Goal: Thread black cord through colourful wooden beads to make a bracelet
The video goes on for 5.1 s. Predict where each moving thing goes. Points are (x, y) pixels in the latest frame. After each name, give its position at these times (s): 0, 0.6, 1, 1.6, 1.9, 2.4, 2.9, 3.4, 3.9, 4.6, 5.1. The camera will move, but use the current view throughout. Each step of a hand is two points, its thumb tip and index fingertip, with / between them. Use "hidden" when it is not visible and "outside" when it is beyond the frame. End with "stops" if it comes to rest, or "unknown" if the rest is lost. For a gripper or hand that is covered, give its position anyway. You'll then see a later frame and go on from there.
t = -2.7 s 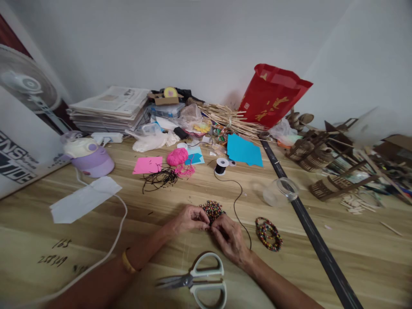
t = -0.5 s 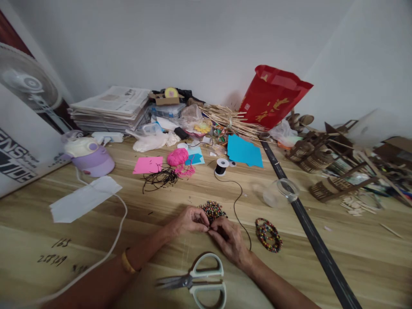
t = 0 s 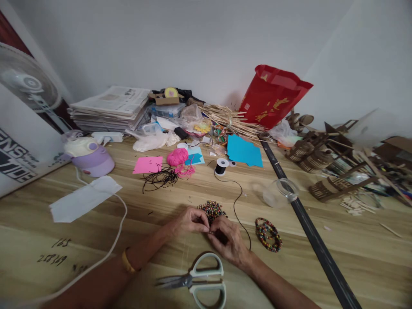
right hand: (210, 234)/(211, 235) (212, 231)/(211, 234) (214, 227)/(211, 231) (214, 225)/(212, 228) (215, 224)/(212, 229) (213, 226)/(212, 230) stops

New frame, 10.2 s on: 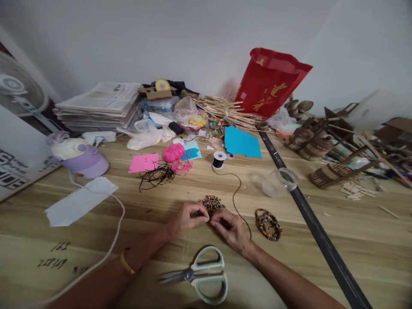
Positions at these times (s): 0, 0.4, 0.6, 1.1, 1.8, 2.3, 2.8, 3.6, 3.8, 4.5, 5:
small brown wooden bead: hidden hidden hidden hidden hidden hidden hidden hidden hidden (202, 211) (208, 217)
left hand: (209, 220)/(208, 221) (210, 221)/(209, 224) (208, 220)/(208, 222) (206, 216)/(204, 219) (207, 222)/(206, 224) (199, 211)/(200, 214) (198, 215)/(199, 217) (197, 211)/(199, 213) (199, 212)/(200, 213) (200, 211)/(201, 214) (207, 221)/(206, 218)

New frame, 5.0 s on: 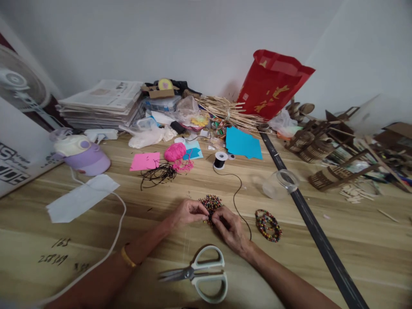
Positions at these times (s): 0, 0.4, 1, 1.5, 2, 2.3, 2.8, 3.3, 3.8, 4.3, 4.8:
left hand: (208, 220)/(207, 217) (209, 223)/(208, 219) (210, 224)/(208, 220) (210, 224)/(208, 220) (210, 225)/(208, 221) (210, 224)/(207, 220) (211, 225)/(207, 221) (210, 224)/(207, 223) (210, 224)/(206, 222) (206, 221)/(206, 221) (203, 223)/(205, 226)
right hand: (215, 219)/(214, 224) (214, 220)/(214, 225) (213, 220)/(213, 226) (213, 221)/(213, 227) (212, 221)/(212, 227) (213, 222)/(213, 227) (210, 224)/(212, 225) (210, 227)/(212, 229) (210, 228)/(212, 227) (213, 222)/(211, 225) (213, 221)/(213, 225)

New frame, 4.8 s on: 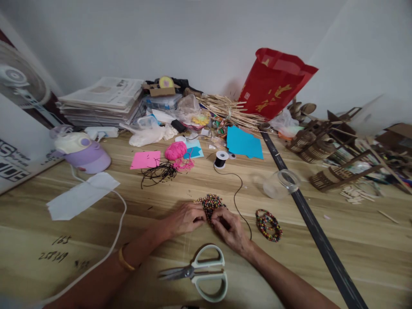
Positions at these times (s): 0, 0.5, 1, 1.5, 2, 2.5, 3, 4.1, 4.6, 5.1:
cord strung with colourful beads: (211, 221) (212, 220) (212, 220) (211, 220) (211, 220) (211, 222) (211, 223) (214, 224) (221, 231) (225, 234)
left hand: (204, 222)/(205, 225) (208, 222)/(207, 219) (208, 222)/(207, 219) (209, 223)/(208, 220) (209, 223)/(209, 220) (210, 226)/(208, 220) (211, 224)/(207, 223) (213, 225)/(209, 222) (214, 222)/(211, 220) (212, 221)/(212, 219)

